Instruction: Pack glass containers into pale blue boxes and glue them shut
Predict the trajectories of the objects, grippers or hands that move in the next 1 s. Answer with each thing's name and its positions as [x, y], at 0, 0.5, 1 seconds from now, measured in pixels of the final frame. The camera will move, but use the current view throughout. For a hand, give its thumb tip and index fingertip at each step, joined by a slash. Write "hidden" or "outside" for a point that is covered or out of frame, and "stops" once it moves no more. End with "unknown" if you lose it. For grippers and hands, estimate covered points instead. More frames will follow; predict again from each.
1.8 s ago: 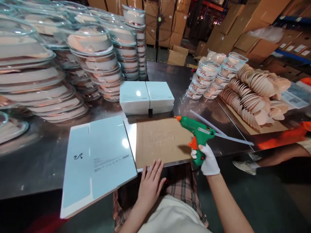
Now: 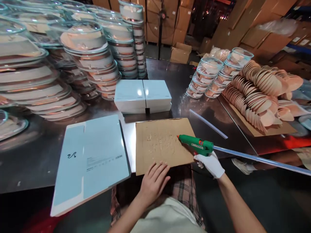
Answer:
green hot glue gun: [199, 146] [200, 145] [208, 150]
left hand: [167, 174]/[169, 166] [162, 170]/[165, 162] [162, 170]/[165, 163]
right hand: [195, 155]/[196, 155] [197, 154]/[201, 157] [203, 160]/[203, 160]

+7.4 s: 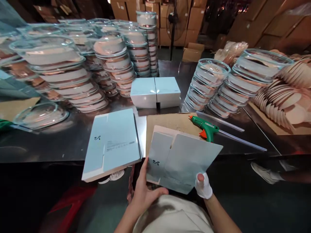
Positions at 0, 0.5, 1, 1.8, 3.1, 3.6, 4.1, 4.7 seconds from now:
green hot glue gun: [206, 127] [206, 127] [206, 127] [206, 130] [196, 168] hidden hidden [214, 122]
pale blue box: [179, 161] [175, 175] [177, 174] [175, 171] [179, 180] [181, 177] [179, 178] [182, 181]
left hand: [164, 184]/[145, 155] [168, 189]/[167, 166] [162, 186]/[162, 175] [171, 175]/[170, 169] [180, 166]/[177, 161] [177, 168]/[175, 162] [172, 168]/[168, 162] [172, 166]/[160, 154]

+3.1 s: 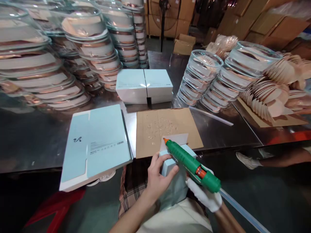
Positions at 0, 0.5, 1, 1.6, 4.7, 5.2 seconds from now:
green hot glue gun: [193, 168] hidden hidden [213, 118] stops
pale blue box: [174, 178] [176, 175] [174, 176] [177, 180] [174, 147] [168, 149]
oval glass container with lid: [206, 61] [206, 61] [206, 61] [206, 61] [172, 148] hidden
left hand: [175, 164]/[172, 159] [172, 166]/[169, 160] [166, 167]/[162, 160] [166, 165]/[154, 153] [152, 172]/[154, 149] [159, 170]/[156, 151]

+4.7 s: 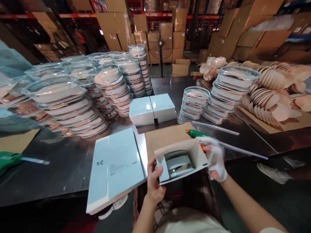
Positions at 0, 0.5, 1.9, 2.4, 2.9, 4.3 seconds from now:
green hot glue gun: [198, 135] [198, 135] [225, 161] [206, 177] [204, 169] [200, 141]
pale blue box: [180, 163] [175, 165] [174, 189] [183, 188] [182, 185] [184, 188]
left hand: [163, 188]/[163, 166] [169, 185]/[164, 168] [167, 187]/[163, 180] [178, 171]/[175, 165] [177, 172]/[174, 167] [168, 170]/[157, 158]
right hand: [211, 184]/[192, 154] [204, 150]/[201, 144] [211, 172]/[214, 175] [199, 191]/[198, 182] [197, 182]/[198, 178] [201, 178]/[187, 160]

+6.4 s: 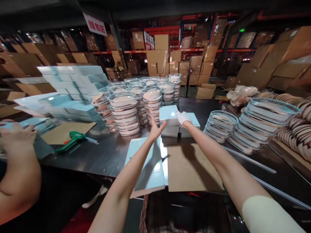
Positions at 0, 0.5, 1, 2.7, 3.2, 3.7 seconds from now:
pale blue box: [148, 165] [148, 165] [148, 165] [181, 200] outside [205, 209]
right hand: [174, 110]/[178, 114] [194, 129]/[192, 123] unknown

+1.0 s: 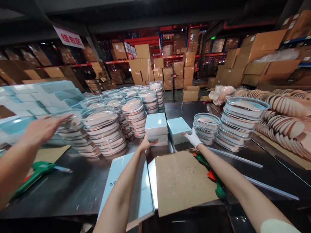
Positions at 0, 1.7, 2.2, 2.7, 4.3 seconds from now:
green hot glue gun: [212, 173] [212, 173] [212, 173] [212, 173] [227, 191]
pale blue box: [132, 189] outside outside outside [192, 231]
left hand: [159, 141]/[154, 133] outside/[146, 226] outside outside [186, 223]/[182, 213]

